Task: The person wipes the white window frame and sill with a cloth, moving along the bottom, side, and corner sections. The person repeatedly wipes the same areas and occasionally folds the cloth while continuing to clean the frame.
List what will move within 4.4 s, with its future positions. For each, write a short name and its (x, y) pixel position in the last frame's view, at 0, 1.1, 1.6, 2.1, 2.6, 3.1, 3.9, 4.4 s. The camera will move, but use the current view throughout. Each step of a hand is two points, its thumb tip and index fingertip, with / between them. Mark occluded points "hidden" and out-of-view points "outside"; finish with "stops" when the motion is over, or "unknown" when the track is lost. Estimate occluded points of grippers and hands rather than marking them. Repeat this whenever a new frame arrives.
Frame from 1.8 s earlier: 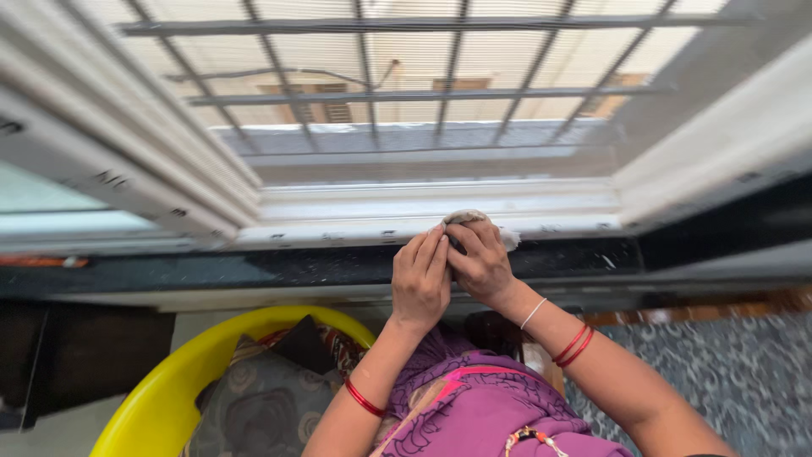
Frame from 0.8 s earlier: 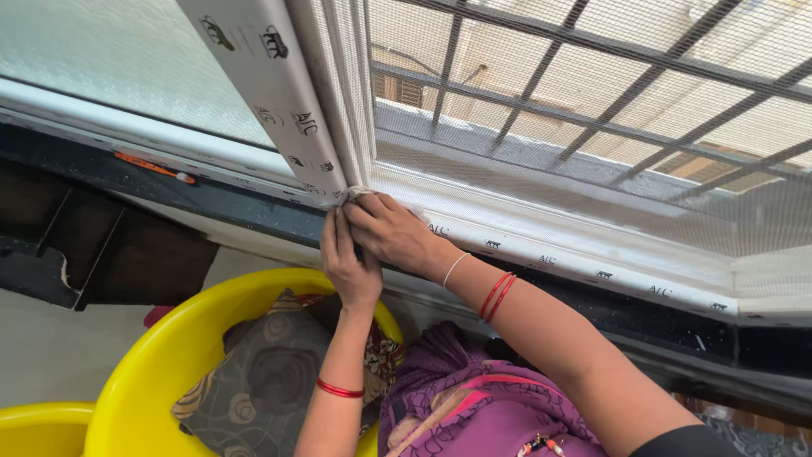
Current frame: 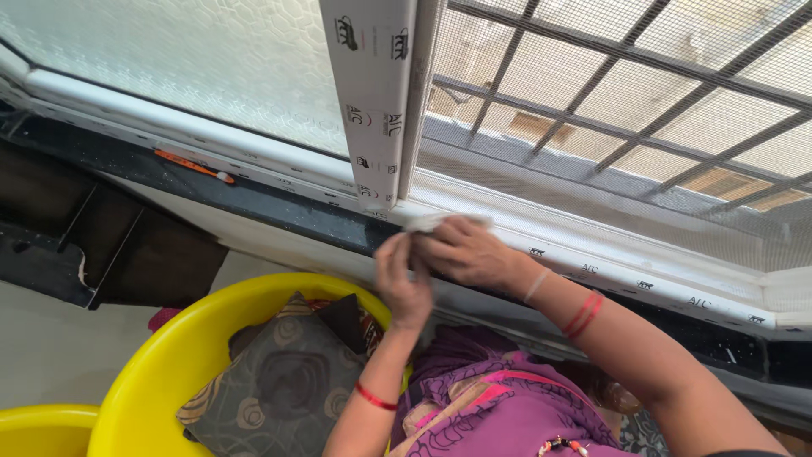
white-grey cleaning cloth: (434, 225) (548, 278) (477, 250) (544, 266) (634, 261) (660, 238) (609, 211) (576, 199)
left hand: (418, 251)/(405, 232) (549, 318)/(540, 277) (486, 294)/(474, 257) (541, 310)/(543, 265) (587, 288)/(617, 258) (596, 258)/(642, 231) (556, 227)/(588, 209) (527, 216)/(552, 201)
right hand: (445, 270)/(422, 249) (567, 319)/(548, 288) (493, 299)/(476, 265) (555, 307)/(544, 277) (621, 293)/(617, 268) (611, 256)/(635, 236) (581, 223)/(589, 213) (552, 208)/(557, 207)

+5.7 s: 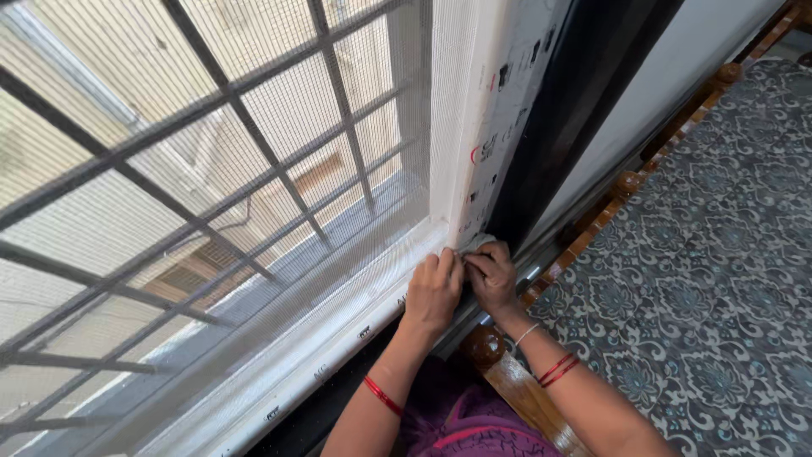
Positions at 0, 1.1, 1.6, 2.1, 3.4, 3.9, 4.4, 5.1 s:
white-grey cleaning cloth: (473, 246) (470, 246) (480, 171) (507, 49) outside (468, 182) (457, 220) (439, 262)
left hand: (452, 276)/(455, 254) (455, 279)/(453, 255) (476, 232)/(470, 200) (521, 153)/(485, 87) (547, 107)/(473, 14) (503, 252)/(460, 197) (492, 293)/(456, 243) (466, 322)/(439, 281)
right hand: (467, 261)/(467, 255) (469, 256)/(472, 247) (475, 225)/(480, 191) (462, 131)/(499, 78) (458, 43)/outside (457, 226)/(469, 191) (446, 258)/(460, 228) (425, 301)/(439, 260)

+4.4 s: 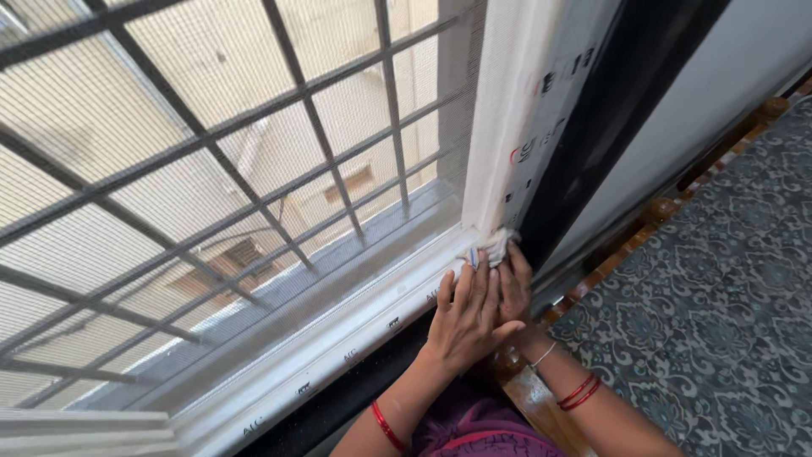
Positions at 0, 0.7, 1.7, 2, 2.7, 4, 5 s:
white-grey cleaning cloth: (491, 248) (470, 288) (322, 418) (429, 344) (422, 363) outside outside
left hand: (522, 320)/(490, 269) (493, 349)/(469, 306) (381, 454)/(324, 439) (462, 402)/(422, 366) (457, 429)/(412, 383) outside outside
right hand: (478, 283)/(493, 255) (453, 325)/(469, 286) (344, 447)/(315, 424) (435, 374)/(421, 345) (414, 387)/(419, 376) outside outside

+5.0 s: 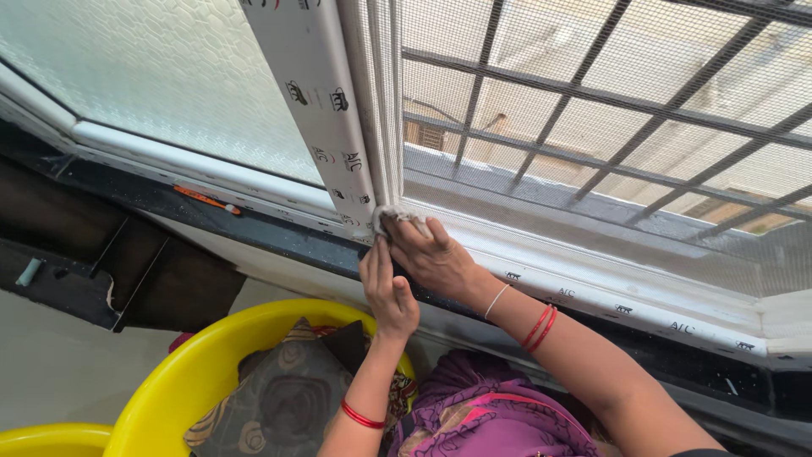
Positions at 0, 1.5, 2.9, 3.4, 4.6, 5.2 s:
white-grey cleaning cloth: (386, 220) (422, 267) (392, 187) (378, 138) (481, 247) (329, 271)
left hand: (401, 281)/(382, 237) (396, 255)/(414, 255) (452, 237)/(422, 192) (447, 222)/(406, 162) (521, 308)/(496, 260) (366, 314)/(337, 279)
right hand: (402, 252)/(386, 229) (465, 266)/(467, 231) (430, 229)/(401, 192) (411, 184)/(388, 147) (500, 293)/(484, 258) (362, 307)/(338, 284)

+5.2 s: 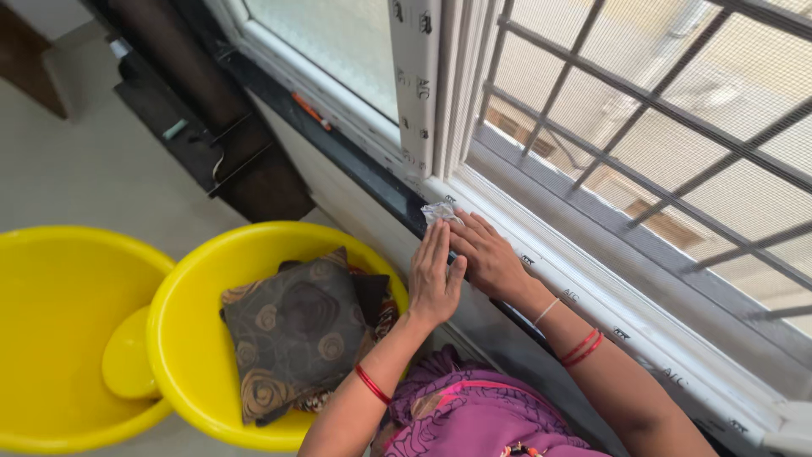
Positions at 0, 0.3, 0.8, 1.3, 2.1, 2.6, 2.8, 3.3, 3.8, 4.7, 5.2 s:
white-grey cleaning cloth: (440, 213) (421, 220) (411, 219) (413, 213) (420, 182) (361, 118) (359, 110) (366, 92) (390, 89) (335, 37) (311, 56)
left hand: (462, 260)/(442, 224) (446, 254)/(424, 224) (438, 247)/(408, 221) (427, 238)/(404, 216) (426, 210)/(416, 187) (363, 143)/(360, 123) (361, 136)/(362, 116) (364, 125)/(367, 104) (391, 113)/(390, 93) (321, 49)/(326, 32) (309, 73)/(306, 57)
right hand: (454, 257)/(442, 228) (434, 257)/(425, 229) (419, 257)/(412, 227) (416, 253)/(410, 222) (426, 215)/(419, 197) (367, 146)/(364, 130) (366, 140)/(366, 124) (371, 123)/(367, 102) (394, 126)/(390, 98) (324, 59)/(328, 36) (301, 71)/(303, 66)

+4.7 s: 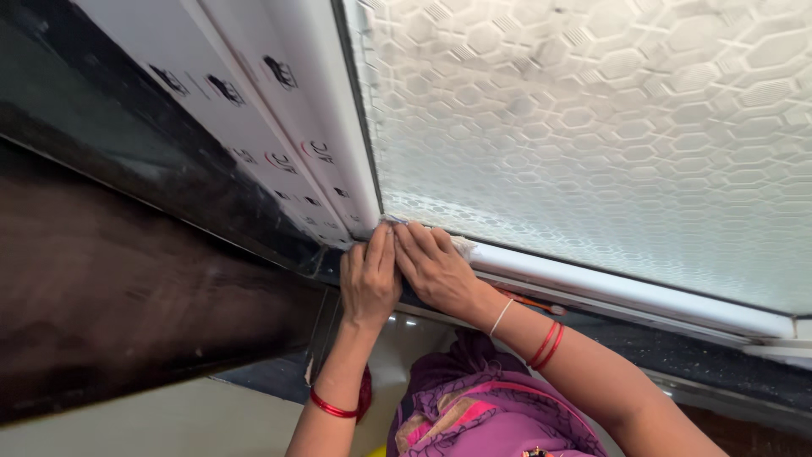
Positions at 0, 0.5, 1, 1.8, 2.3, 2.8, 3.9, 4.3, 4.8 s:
white-grey cleaning cloth: (403, 226) (376, 263) (446, 252) (382, 225) (526, 255) (707, 305) (738, 315) (722, 322) (678, 322)
left hand: (391, 251)/(387, 226) (384, 284)/(369, 267) (392, 261)/(359, 215) (400, 256)/(386, 230) (526, 275)/(534, 260) (665, 320)/(696, 302) (713, 331)/(735, 325) (683, 351)/(698, 344) (655, 343)/(652, 341)
right hand: (408, 265)/(396, 232) (382, 296)/(380, 287) (392, 260)/(375, 231) (406, 260)/(390, 235) (547, 285)/(537, 269) (724, 322)/(718, 316) (740, 338)/(749, 319) (722, 354)/(729, 341) (673, 334)/(676, 344)

